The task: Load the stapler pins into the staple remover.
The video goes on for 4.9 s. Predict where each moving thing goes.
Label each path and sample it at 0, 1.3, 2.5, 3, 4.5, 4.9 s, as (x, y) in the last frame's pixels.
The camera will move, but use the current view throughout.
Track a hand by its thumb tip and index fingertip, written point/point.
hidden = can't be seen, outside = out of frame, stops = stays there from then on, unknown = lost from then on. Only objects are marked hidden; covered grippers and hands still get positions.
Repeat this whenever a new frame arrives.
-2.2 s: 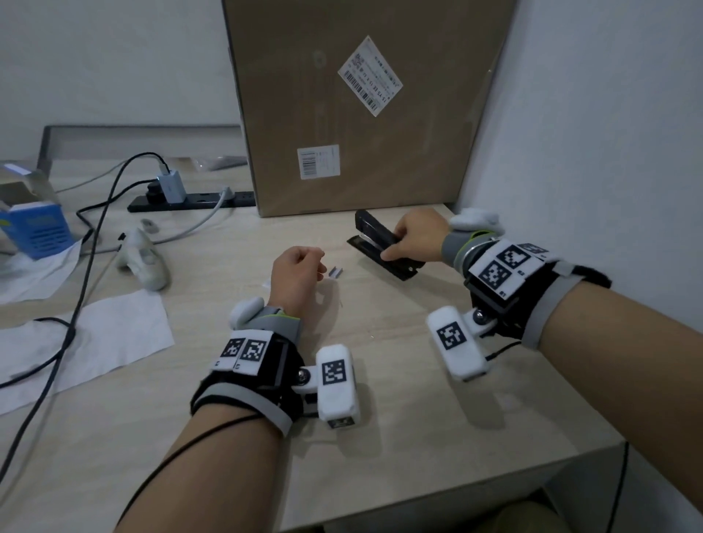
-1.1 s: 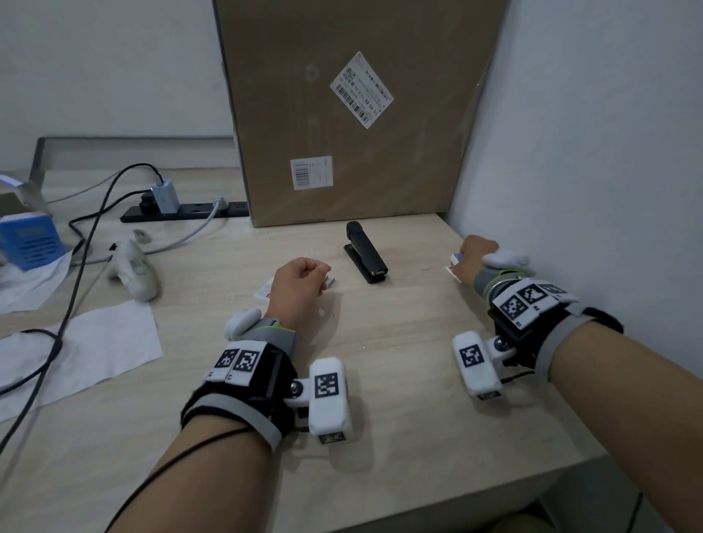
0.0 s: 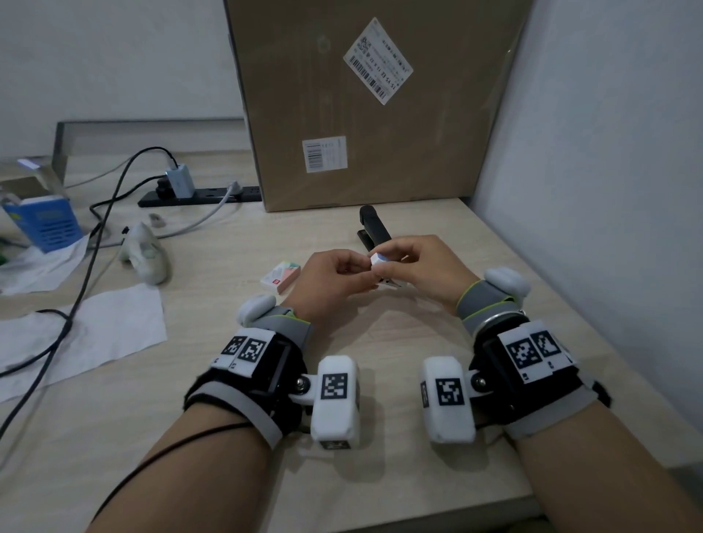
small white and blue stapler: (382, 267) (398, 281) (393, 286) (393, 286) (385, 291) (385, 291)
strip of staples: hidden (340, 268) (383, 259) (385, 253) (380, 281) (380, 283)
left hand: (378, 273)/(377, 269) (335, 259)/(336, 254) (374, 258)/(376, 253) (369, 251)/(372, 253) (382, 290)/(376, 280) (383, 289)/(378, 280)
right hand: (372, 266)/(369, 258) (425, 265)/(417, 257) (387, 267)/(375, 248) (387, 259)/(386, 247) (378, 282)/(379, 278) (380, 284)/(379, 280)

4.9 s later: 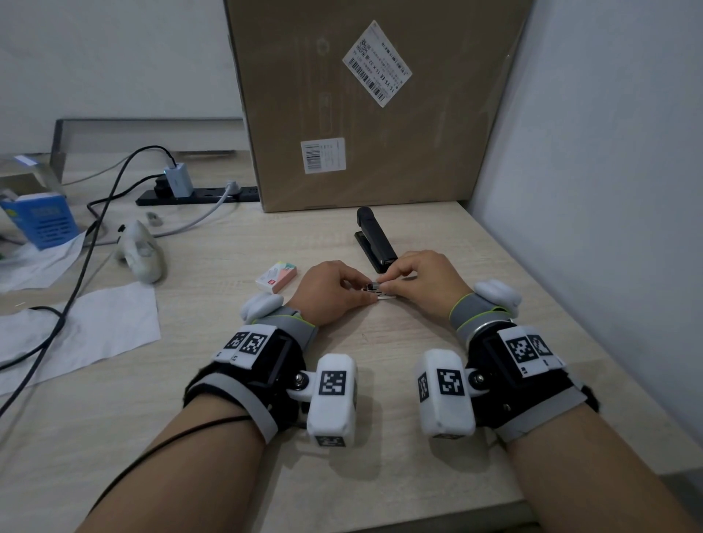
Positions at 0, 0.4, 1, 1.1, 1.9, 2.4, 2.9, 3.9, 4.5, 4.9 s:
small white and blue stapler: (380, 292) (380, 292) (380, 291) (380, 293) (383, 294) (382, 292) (381, 291) (381, 291) (380, 290) (399, 286)
right hand: (375, 286)/(375, 282) (375, 285)/(372, 277) (375, 290)/(378, 286) (375, 290)/(378, 287) (374, 279)/(384, 287) (374, 273)/(380, 268) (382, 276)/(380, 275) (382, 276)/(381, 271) (384, 283)/(383, 285) (443, 254)/(438, 261)

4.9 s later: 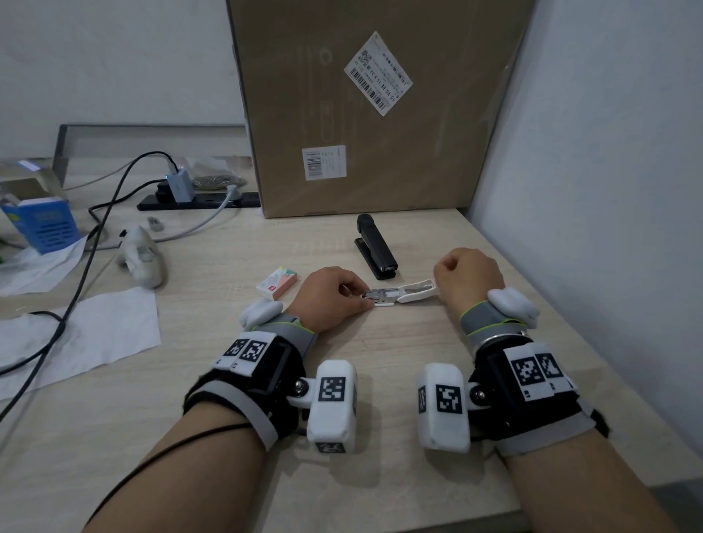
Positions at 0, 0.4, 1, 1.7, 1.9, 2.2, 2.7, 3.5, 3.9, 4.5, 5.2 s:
black stapler: (376, 246) (376, 246) (376, 246) (376, 246) (376, 246) (376, 246) (376, 246) (376, 246) (376, 246) (390, 241) (418, 241)
small white and blue stapler: (399, 293) (394, 296) (376, 290) (380, 280) (379, 286) (377, 287) (378, 291) (391, 288) (419, 260) (438, 247) (476, 241)
left hand: (374, 299)/(369, 290) (370, 296)/(367, 288) (366, 301)/(363, 274) (368, 296)/(359, 272) (361, 299)/(358, 275) (367, 291)/(362, 275) (370, 272)/(359, 267) (361, 264)/(362, 270) (367, 256)/(364, 270) (402, 251)/(388, 241) (403, 240)/(378, 229)
right hand: (443, 262)/(438, 269) (403, 276)/(417, 283) (382, 290)/(372, 275) (383, 279)/(382, 266) (381, 290)/(379, 276) (372, 290)/(369, 279) (376, 294)/(376, 288) (389, 294)/(394, 290) (410, 266)/(429, 268) (420, 254)/(445, 255) (480, 244)/(490, 252)

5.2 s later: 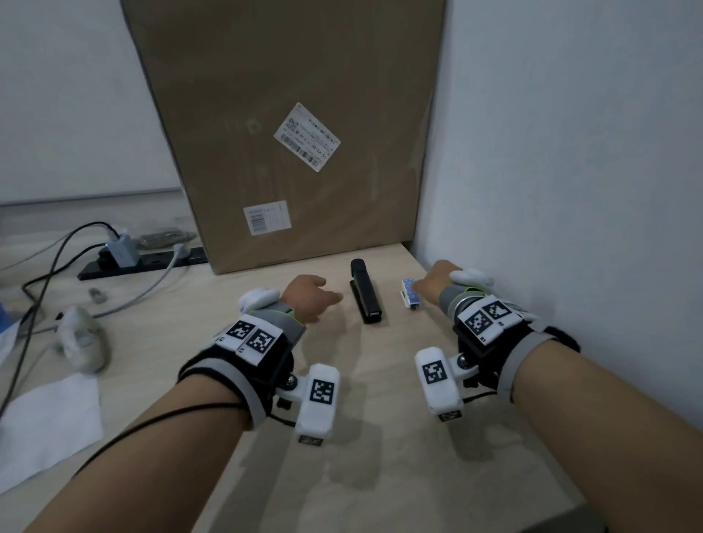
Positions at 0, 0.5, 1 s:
small staple box: hidden (229, 351) (274, 334)
left hand: (345, 292)/(324, 280) (231, 347)/(217, 351) (283, 329)/(272, 336)
right hand: (418, 286)/(428, 291) (362, 300)/(367, 313) (365, 311)/(365, 318)

